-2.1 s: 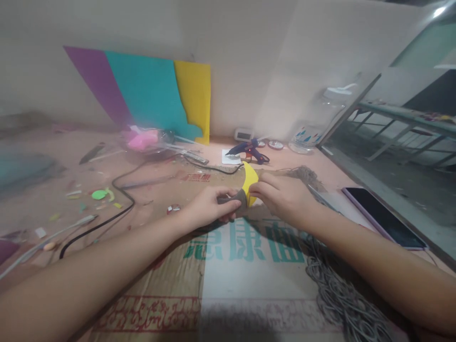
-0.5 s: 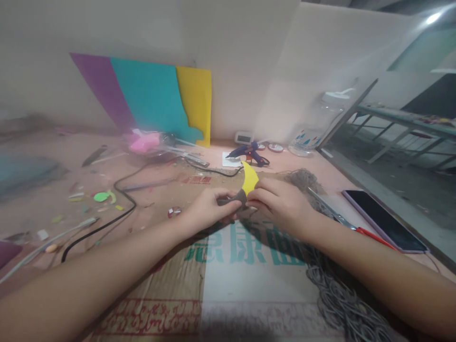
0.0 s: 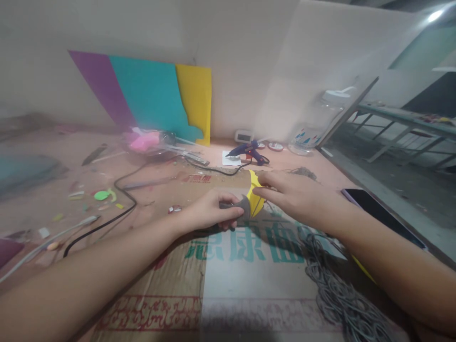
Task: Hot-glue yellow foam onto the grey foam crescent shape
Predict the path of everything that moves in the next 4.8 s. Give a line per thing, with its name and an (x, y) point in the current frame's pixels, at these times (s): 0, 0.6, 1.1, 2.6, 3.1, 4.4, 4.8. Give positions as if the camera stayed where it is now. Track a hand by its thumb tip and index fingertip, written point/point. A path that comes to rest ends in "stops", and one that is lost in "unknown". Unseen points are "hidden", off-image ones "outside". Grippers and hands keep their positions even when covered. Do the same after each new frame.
yellow and grey crescent: (252, 198) (262, 233) (259, 206) (251, 203) (243, 190) (245, 183) (244, 190)
grey yarn strand: (256, 188) (264, 201) (258, 190) (254, 191) (268, 220) stops
left hand: (247, 212)/(240, 219) (247, 240)/(245, 245) (244, 213)/(245, 206) (240, 191)/(237, 201) (233, 182)/(229, 188) (228, 190)/(231, 179) (235, 193)/(233, 173)
right hand: (266, 195)/(258, 198) (263, 185)/(262, 189) (265, 175)/(250, 169) (250, 191)/(249, 191) (255, 181)/(252, 184) (256, 178)/(253, 184) (250, 185)/(251, 189)

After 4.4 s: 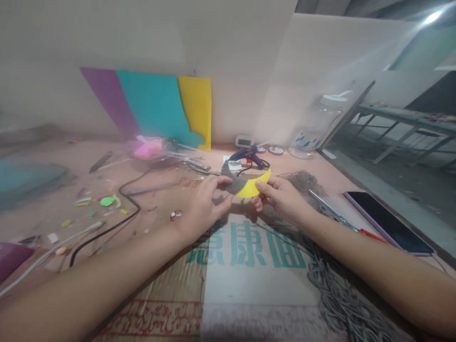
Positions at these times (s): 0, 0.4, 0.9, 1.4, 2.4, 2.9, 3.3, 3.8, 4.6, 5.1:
yellow and grey crescent: (244, 187) (244, 195) (246, 199) (249, 203) (244, 194) (246, 194) (246, 195) (247, 194) (248, 192) (247, 197)
grey yarn strand: (265, 222) (265, 222) (265, 222) (240, 197) (250, 215) (248, 220) (248, 220) (248, 220) hidden hidden
left hand: (228, 194)/(230, 184) (235, 198)/(233, 178) (236, 202)/(233, 199) (237, 203)/(237, 204) (232, 194)/(231, 199) (234, 196)/(234, 191) (236, 198)/(237, 195) (239, 202)/(235, 203) (239, 202)/(233, 199) (235, 199)/(229, 205)
right hand: (255, 183)/(252, 188) (249, 189)/(251, 193) (248, 194)/(247, 199) (250, 200)/(243, 179) (254, 196)/(247, 189) (247, 195)/(248, 198) (247, 195)/(245, 197) (241, 205)/(245, 213) (244, 203)/(244, 210) (244, 207)/(242, 212)

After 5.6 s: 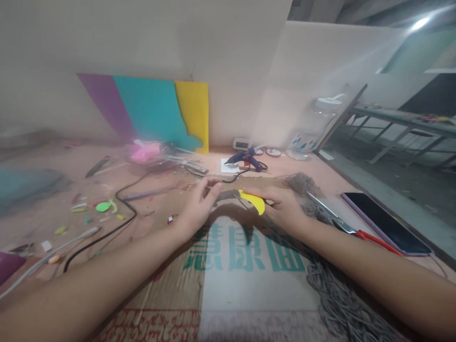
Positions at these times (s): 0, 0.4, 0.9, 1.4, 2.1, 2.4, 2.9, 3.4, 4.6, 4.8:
yellow and grey crescent: (243, 199) (242, 203) (243, 214) (238, 210) (240, 214) (241, 214) (242, 214) (243, 222) (243, 225) (243, 219)
grey yarn strand: (242, 202) (238, 196) (241, 202) (247, 195) (251, 196) (245, 203) (244, 205) (246, 210) (245, 216) (246, 211)
left hand: (221, 184)/(223, 184) (230, 192)/(229, 188) (233, 198)/(233, 192) (229, 194)/(231, 189) (231, 195)/(234, 192) (231, 196)/(235, 192) (231, 196)/(233, 194) (235, 204)/(240, 200) (237, 204)/(243, 201) (236, 196)/(235, 198)
right hand: (253, 200)/(242, 194) (255, 199)/(241, 195) (245, 198)/(236, 186) (252, 188)/(254, 192) (255, 187)/(249, 185) (248, 199)/(239, 181) (247, 199)/(245, 201) (243, 200)/(245, 205) (243, 206)/(246, 214) (244, 201)/(246, 209)

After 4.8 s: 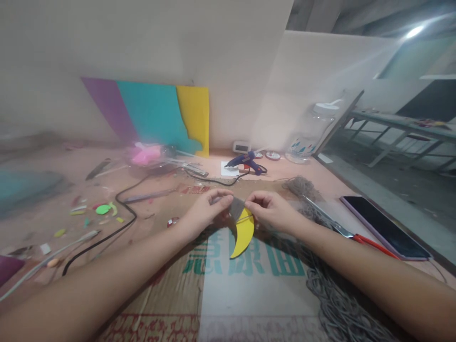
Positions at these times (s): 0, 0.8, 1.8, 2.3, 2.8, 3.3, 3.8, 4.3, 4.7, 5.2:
yellow and grey crescent: (243, 222) (241, 220) (238, 215) (236, 212) (240, 214) (234, 205) stops
blue hot glue gun: (245, 161) (245, 161) (248, 155) (272, 182) (274, 204) (275, 203) (270, 210) (266, 210) stops
grey yarn strand: (246, 215) (245, 239) stops
left hand: (236, 199)/(235, 201) (234, 199)/(229, 206) (230, 195)/(225, 203) (227, 194)/(222, 205) (228, 194)/(223, 202) (223, 190)/(220, 200) stops
right hand: (244, 204)/(246, 212) (252, 196)/(246, 195) (248, 168)/(250, 168) (262, 194)/(262, 197) (267, 218)/(255, 217) (263, 214)/(267, 214) (260, 219)/(264, 218) (257, 220)/(266, 219) stops

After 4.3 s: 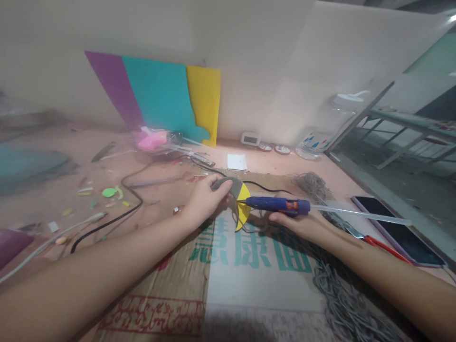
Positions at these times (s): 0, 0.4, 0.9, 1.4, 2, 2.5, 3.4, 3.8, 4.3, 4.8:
yellow and grey crescent: (242, 198) (242, 197) (241, 198) (242, 199) (243, 201) (244, 201) (246, 204) (246, 204) (246, 201) (246, 186)
blue hot glue gun: (279, 205) (278, 206) (279, 204) (281, 204) (282, 202) (283, 200) (307, 180) (323, 167) (265, 147) (250, 152)

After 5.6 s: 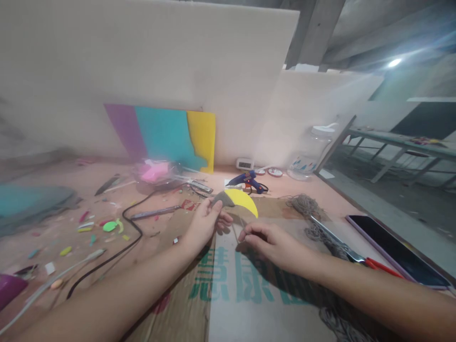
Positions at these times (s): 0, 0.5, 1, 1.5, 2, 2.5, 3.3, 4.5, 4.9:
yellow and grey crescent: (237, 199) (247, 229) (247, 242) (247, 240) (247, 242) (248, 246) (249, 250) (248, 237) (244, 235)
grey yarn strand: (240, 222) (251, 221) (252, 220) (258, 218) (251, 227) (250, 229) (253, 230) (255, 223) (253, 224)
left hand: (227, 201)/(223, 205) (237, 216)/(235, 222) (240, 222)/(237, 230) (239, 222)/(235, 230) (240, 224)/(236, 233) (241, 228)/(238, 236) (243, 229)/(242, 233) (245, 227)/(239, 234) (246, 232)/(241, 236)
right hand: (244, 237)/(239, 243) (259, 209)/(258, 215) (255, 211)/(256, 213) (261, 213)/(252, 200) (254, 227)/(246, 220) (251, 225)/(250, 228) (252, 224)/(244, 230) (254, 219)/(257, 226) (253, 221)/(256, 229)

